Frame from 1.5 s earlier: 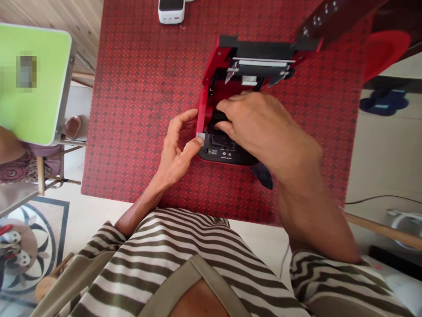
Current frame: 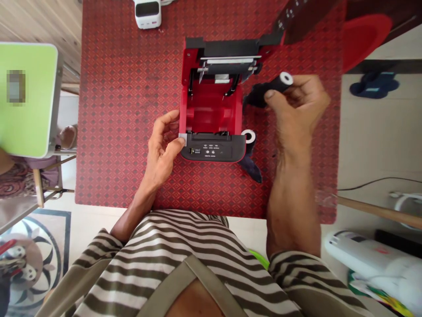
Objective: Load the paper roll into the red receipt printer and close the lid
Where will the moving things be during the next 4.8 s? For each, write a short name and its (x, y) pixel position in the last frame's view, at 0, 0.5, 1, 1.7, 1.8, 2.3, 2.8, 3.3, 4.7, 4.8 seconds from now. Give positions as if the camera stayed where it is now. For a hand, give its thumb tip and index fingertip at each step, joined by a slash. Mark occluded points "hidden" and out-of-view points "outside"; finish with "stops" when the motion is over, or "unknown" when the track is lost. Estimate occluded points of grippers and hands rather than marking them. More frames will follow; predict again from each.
black paper roll with white end: (279, 85) (260, 101) stops
black paper roll with white end: (248, 140) (248, 140) (248, 140) (248, 137) (247, 136) (278, 113) (208, 114) (205, 116) (209, 119) (209, 119)
left hand: (184, 141)/(180, 114) (182, 144)/(178, 114) (184, 142)/(180, 114) (182, 142)/(179, 113) (183, 141)/(177, 113) (196, 169)/(180, 112) (188, 146)/(208, 138) (193, 133)/(201, 131) (207, 146)/(214, 142) (207, 146)/(213, 143)
right hand: (262, 95)/(270, 87) (247, 110)/(256, 91) (249, 111)/(254, 100) (237, 148)/(236, 128) (234, 146)/(234, 132) (263, 132)/(247, 98) (211, 121)/(199, 119) (197, 116)/(200, 122) (229, 145)/(209, 144) (224, 151)/(209, 148)

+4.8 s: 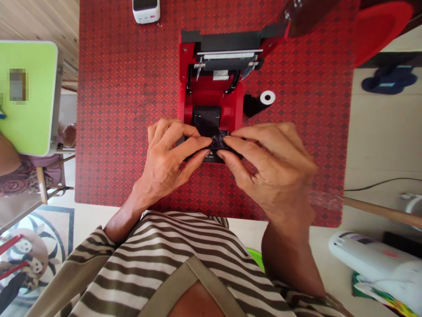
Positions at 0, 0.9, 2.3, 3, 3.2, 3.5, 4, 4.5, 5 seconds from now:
red and black receipt printer with hinged lid: (214, 101) (215, 114) (213, 117) (215, 117) (215, 116) (213, 106) (213, 99) stops
left hand: (205, 146)/(211, 143) (200, 146)/(210, 148) (181, 137)/(179, 111) (178, 137)/(180, 112) (177, 135)/(179, 113) (178, 138)/(177, 115) (181, 141)/(178, 116) (184, 143)/(180, 116) (184, 143)/(180, 116)
right hand: (222, 152)/(207, 148) (241, 126)/(223, 114) (243, 156)/(255, 125) (234, 167)/(245, 138) (233, 167)/(244, 138) (238, 164)/(246, 135) (209, 112)/(208, 121) (203, 117)/(198, 121) (206, 121)/(202, 123)

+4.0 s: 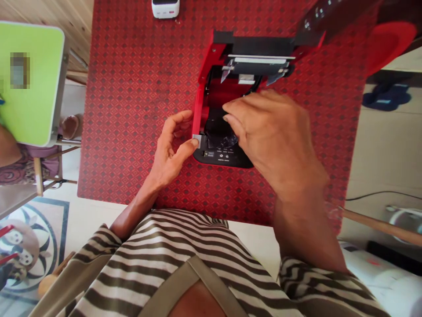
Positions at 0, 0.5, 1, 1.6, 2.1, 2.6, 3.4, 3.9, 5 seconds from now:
black paper roll with white end: (282, 107) (282, 107) (282, 107) (282, 107) (282, 107) (282, 107) (336, 128) (240, 115) (223, 115)
black paper roll with white end: (218, 122) (217, 118) (224, 119) (323, 147) (262, 146) (238, 177) stops
left hand: (194, 142)/(193, 115) (197, 144)/(194, 116) (197, 144)/(195, 116) (193, 142)/(192, 115) (191, 142)/(188, 113) (189, 142)/(188, 113) (233, 174)/(228, 105) (214, 170)/(232, 130) (201, 149)/(216, 148)
right hand: (225, 114)/(221, 122) (215, 119)/(209, 122) (219, 122)/(216, 124) (300, 146)/(310, 140) (243, 152)/(247, 140) (273, 122)/(292, 103) (281, 153)/(284, 130) (225, 132)/(232, 122) (221, 120)/(211, 116)

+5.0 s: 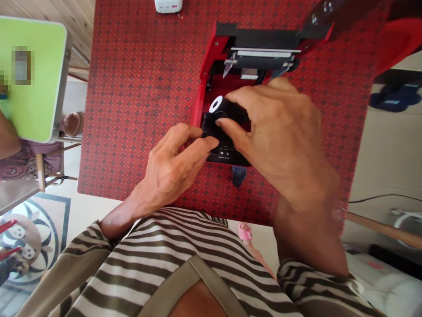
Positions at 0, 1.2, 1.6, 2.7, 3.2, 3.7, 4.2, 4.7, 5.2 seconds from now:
red and black receipt printer with hinged lid: (234, 93) (234, 93) (234, 93) (234, 93) (234, 93) (235, 114) stops
left hand: (202, 146)/(218, 145) (212, 128)/(219, 127) (226, 133)/(228, 134) (214, 148)/(222, 148) (220, 160)/(223, 151) (217, 159)/(223, 151) (210, 127)/(186, 86) (201, 124)/(187, 94) (196, 144)/(193, 118)
right hand: (223, 117)/(213, 113) (233, 110)/(206, 116) (237, 129)/(217, 136) (242, 154)/(222, 151) (302, 80)/outside (259, 136)/(243, 124) (246, 150)/(237, 132) (246, 153)/(237, 130) (254, 166)/(267, 145)

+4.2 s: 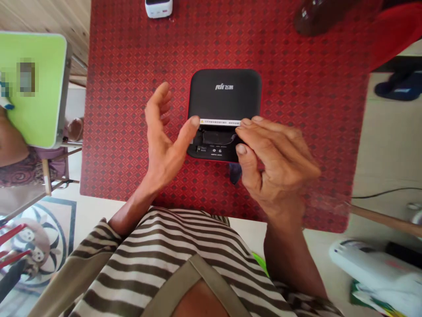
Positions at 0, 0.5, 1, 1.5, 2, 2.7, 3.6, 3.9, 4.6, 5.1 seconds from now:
red and black receipt printer with hinged lid: (224, 114) (223, 114) (223, 115) (223, 114) (222, 105) (223, 98) stops
black paper roll with white end: hidden hidden hidden hidden (214, 117) (212, 115) (222, 116) (341, 80) (268, 103) (267, 104)
black paper roll with white end: (235, 173) (235, 173) (235, 173) (235, 173) (235, 173) (235, 173) (235, 173) (235, 173) (235, 173) (258, 138)
left hand: (199, 126)/(174, 89) (193, 123)/(180, 95) (188, 143)/(186, 118) (187, 137)/(188, 115) (186, 137)/(185, 115) (189, 140)/(184, 116) (191, 144)/(186, 114) (187, 146)/(186, 114) stops
right hand: (237, 147)/(227, 130) (237, 150)/(227, 128) (246, 163)/(255, 141) (232, 160)/(257, 139) (227, 162)/(258, 140) (210, 113)/(208, 116) (223, 123)/(219, 119) (300, 97)/(327, 78) (252, 113)/(262, 101) (245, 151)/(249, 128)

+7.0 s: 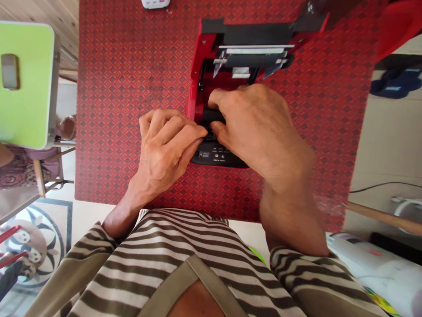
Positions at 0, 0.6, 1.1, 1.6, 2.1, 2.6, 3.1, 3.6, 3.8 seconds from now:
red and black receipt printer with hinged lid: (228, 95) (228, 95) (228, 95) (226, 101) (228, 113) stops
black paper roll with white end: (212, 117) (215, 115) (223, 117) (225, 117) hidden hidden hidden hidden hidden
left hand: (204, 134)/(206, 136) (205, 130)/(209, 130) (215, 136)/(222, 136) (209, 142)/(221, 144) (209, 144)/(224, 146) (200, 146)/(231, 140) (212, 152)/(246, 144) (210, 149)/(243, 144) (207, 148)/(248, 139)
right hand: (220, 119)/(207, 113) (226, 118)/(198, 119) (229, 131)/(216, 138) (294, 42)/outside (270, 123)/(233, 110) (264, 133)/(232, 120) (269, 127)/(240, 111) (257, 138)/(231, 125) (255, 141)/(229, 125)

